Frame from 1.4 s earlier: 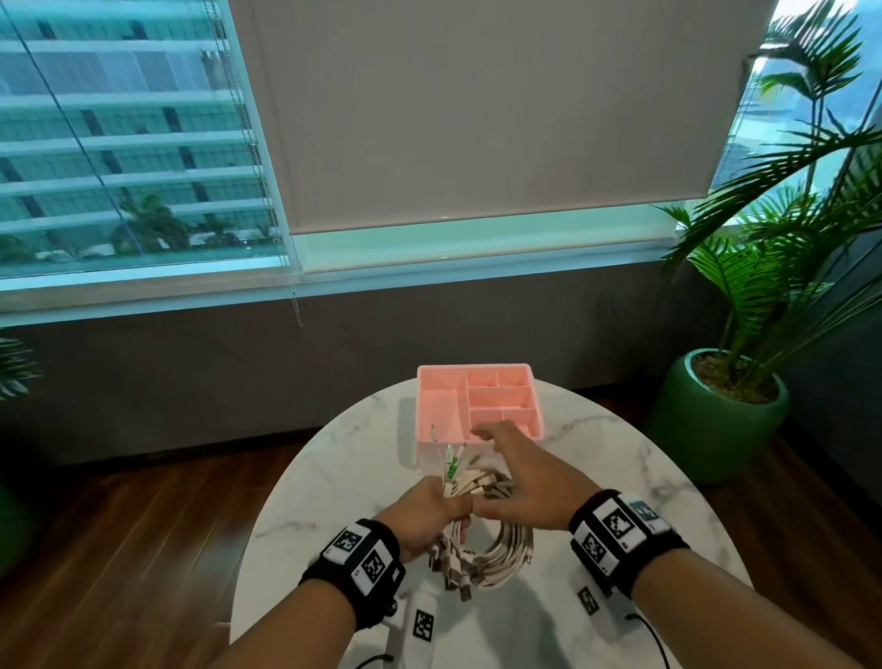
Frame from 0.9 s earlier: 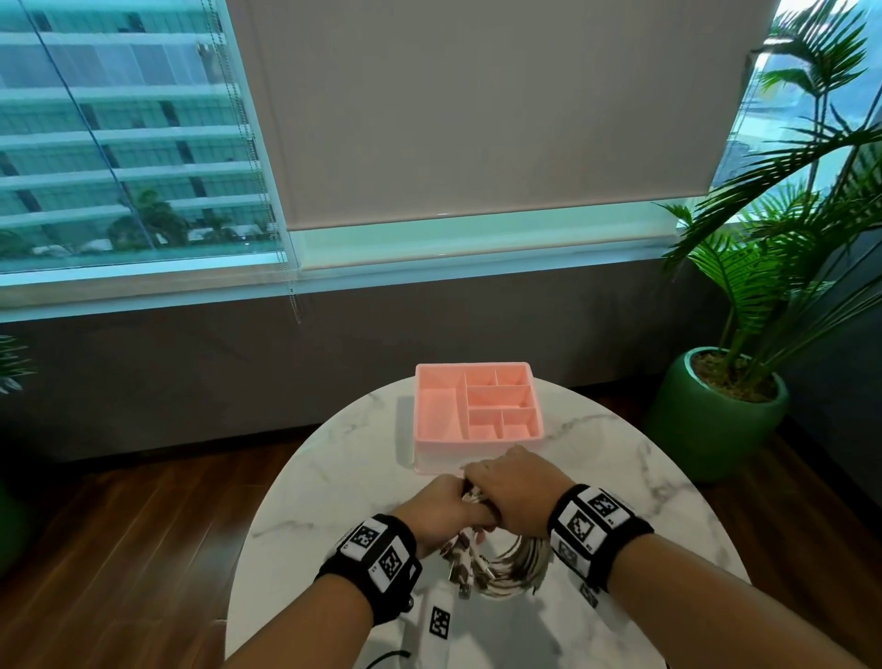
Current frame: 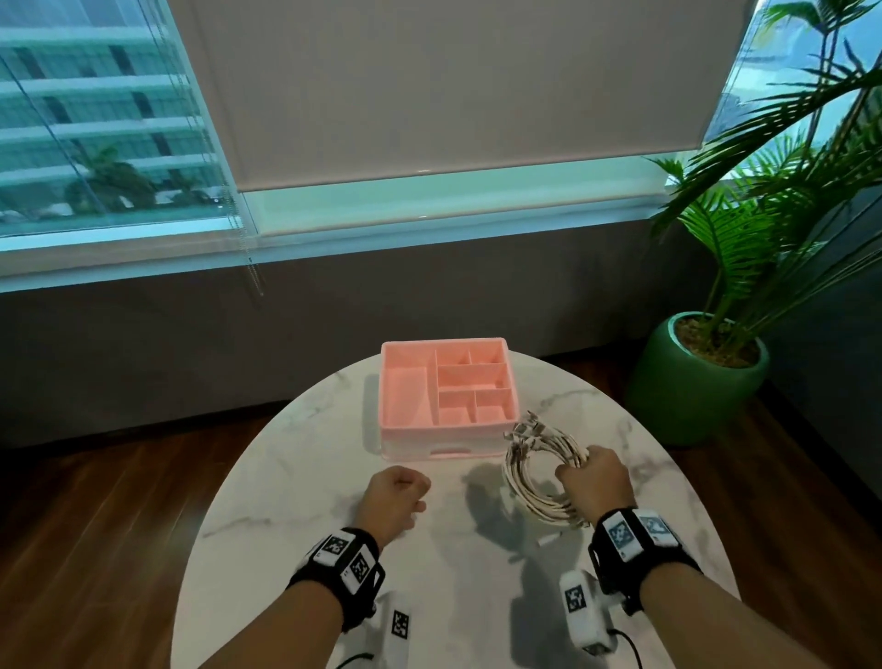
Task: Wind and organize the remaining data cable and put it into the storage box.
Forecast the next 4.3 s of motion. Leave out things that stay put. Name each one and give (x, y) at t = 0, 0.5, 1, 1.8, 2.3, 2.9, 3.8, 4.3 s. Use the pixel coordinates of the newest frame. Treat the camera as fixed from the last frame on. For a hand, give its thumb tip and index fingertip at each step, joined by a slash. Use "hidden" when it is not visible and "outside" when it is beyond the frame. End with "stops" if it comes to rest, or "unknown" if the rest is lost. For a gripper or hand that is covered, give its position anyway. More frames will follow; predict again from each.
coiled white data cable bundle: (544, 472) (533, 482) (533, 489) (556, 502) (518, 467) (436, 461) (450, 474) (446, 467)
clear plastic storage box drawer: (448, 443) (449, 442) (449, 445) (450, 488) (451, 485) (446, 487) stops
left hand: (424, 482)/(422, 488) (449, 437)/(451, 448) (448, 442)/(452, 447) (457, 530)/(459, 543) (390, 502)/(383, 491) (390, 509)/(388, 502) stops
right hand: (561, 470)/(567, 471) (551, 484)/(555, 488) (549, 488)/(555, 492) (572, 505)/(575, 509) (537, 469)/(537, 472) (453, 448)/(453, 438) (447, 472)/(485, 445) (407, 500)/(436, 442)

